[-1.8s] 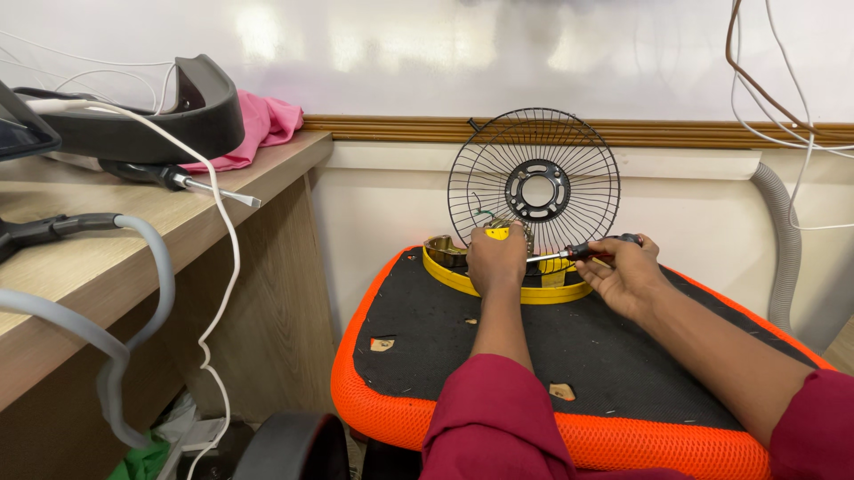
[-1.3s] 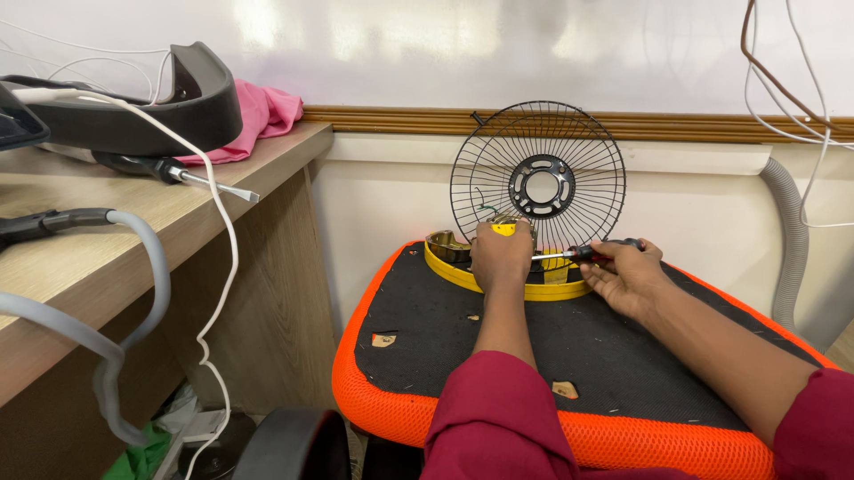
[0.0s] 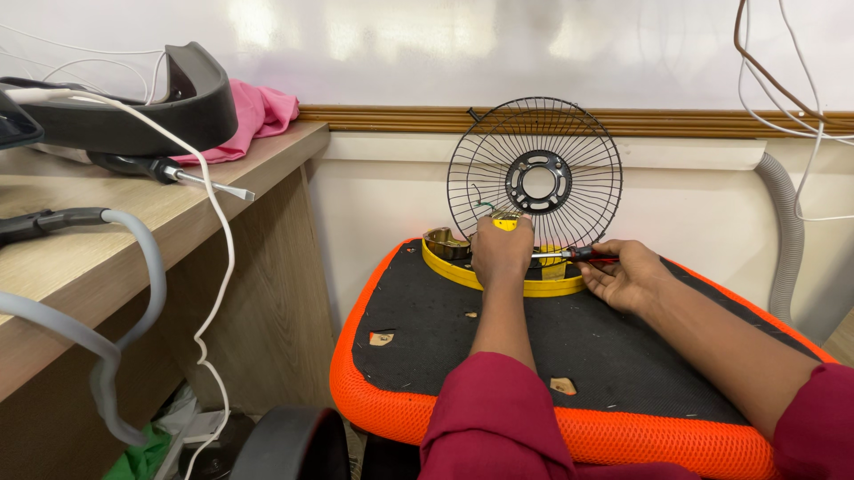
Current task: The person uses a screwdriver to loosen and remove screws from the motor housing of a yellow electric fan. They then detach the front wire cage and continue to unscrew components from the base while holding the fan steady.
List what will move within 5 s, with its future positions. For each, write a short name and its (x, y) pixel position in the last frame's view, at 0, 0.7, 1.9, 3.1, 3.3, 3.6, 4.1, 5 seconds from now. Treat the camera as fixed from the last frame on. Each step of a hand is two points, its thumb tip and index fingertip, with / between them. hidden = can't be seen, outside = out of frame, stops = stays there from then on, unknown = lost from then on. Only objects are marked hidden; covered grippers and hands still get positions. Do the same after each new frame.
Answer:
right hand: (598, 247)/(593, 250) (597, 238)/(636, 228) (596, 234)/(622, 231) (596, 238)/(620, 237) (596, 238)/(628, 229) (596, 239)/(618, 240) (596, 236)/(643, 223) (595, 237)/(642, 223)

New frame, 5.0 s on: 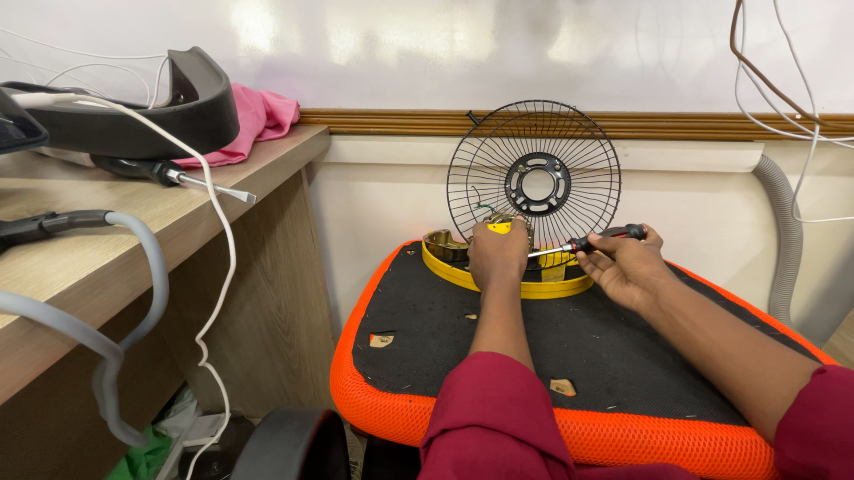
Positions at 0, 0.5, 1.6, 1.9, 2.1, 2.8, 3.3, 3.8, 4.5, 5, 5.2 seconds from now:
right hand: (592, 239)/(638, 225) (598, 238)/(608, 242) (592, 244)/(624, 238) (593, 245)/(622, 238) (590, 247)/(593, 251) (592, 246)/(595, 248) (593, 233)/(640, 219) (598, 237)/(641, 233) (589, 245)/(627, 239) (587, 246)/(613, 243) (590, 250)/(636, 243)

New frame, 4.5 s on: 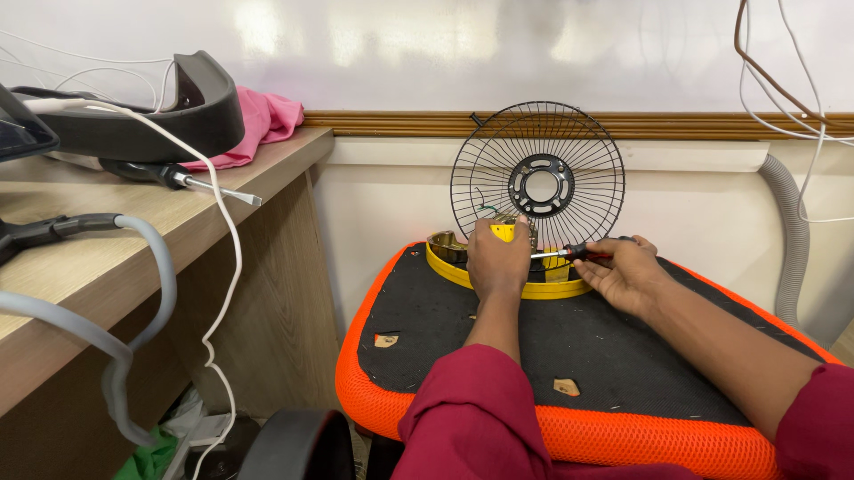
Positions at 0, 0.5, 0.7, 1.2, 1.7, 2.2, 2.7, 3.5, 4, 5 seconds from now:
right hand: (588, 246)/(626, 239) (587, 247)/(613, 244) (590, 251)/(636, 243) (590, 248)/(615, 241) (587, 244)/(610, 244) (590, 244)/(603, 245) (591, 245)/(592, 248) stops

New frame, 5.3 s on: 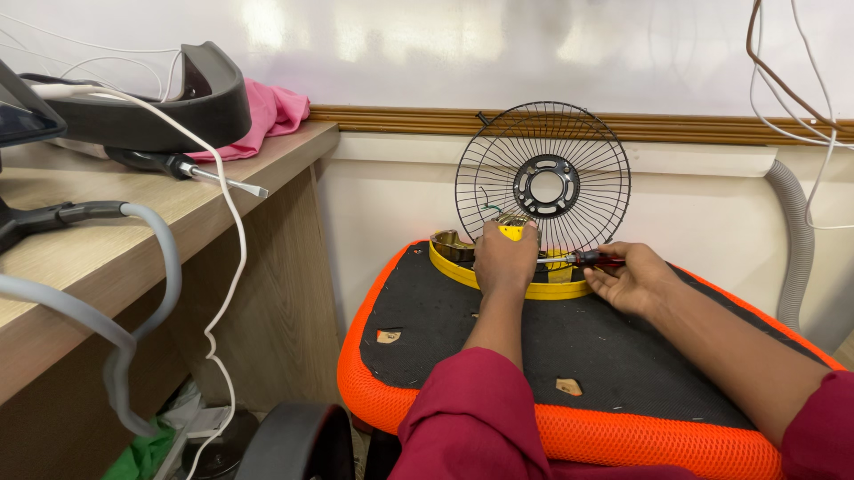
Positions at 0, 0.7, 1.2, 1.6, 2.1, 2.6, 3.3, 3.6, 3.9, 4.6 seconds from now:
right hand: (603, 247)/(598, 253) (600, 249)/(598, 252) (603, 248)/(599, 252) (599, 235)/(651, 220) (597, 243)/(643, 231) (596, 244)/(616, 249) stops

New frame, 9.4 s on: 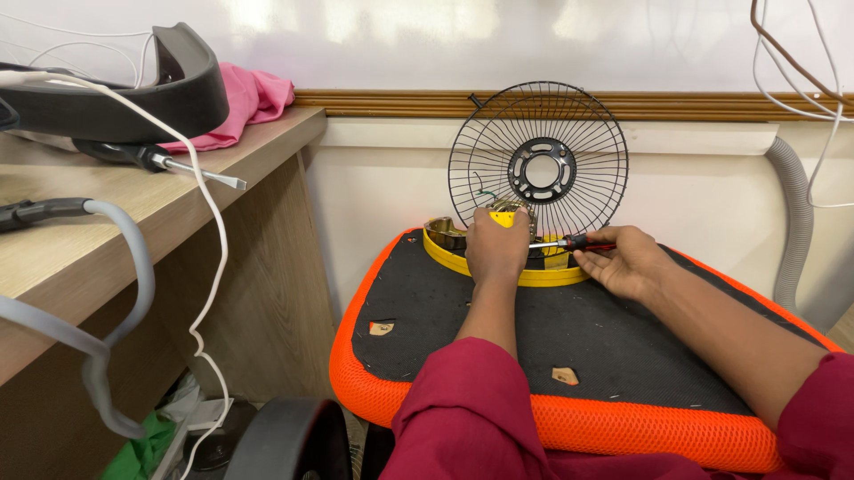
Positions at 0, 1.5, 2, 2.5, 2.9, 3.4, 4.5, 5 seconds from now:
left hand: (523, 210)/(488, 216) (520, 213)/(487, 216) (520, 214)/(487, 218) (520, 211)/(487, 214) (520, 214)/(496, 225) (537, 199)/(520, 199) (529, 213)/(501, 214) (532, 218)/(499, 215)
right hand: (592, 235)/(589, 236) (593, 237)/(625, 229) (592, 237)/(601, 232) (597, 242)/(623, 222) (597, 232)/(639, 209) (600, 214)/(626, 213) (593, 230)/(631, 218) (596, 233)/(637, 227)

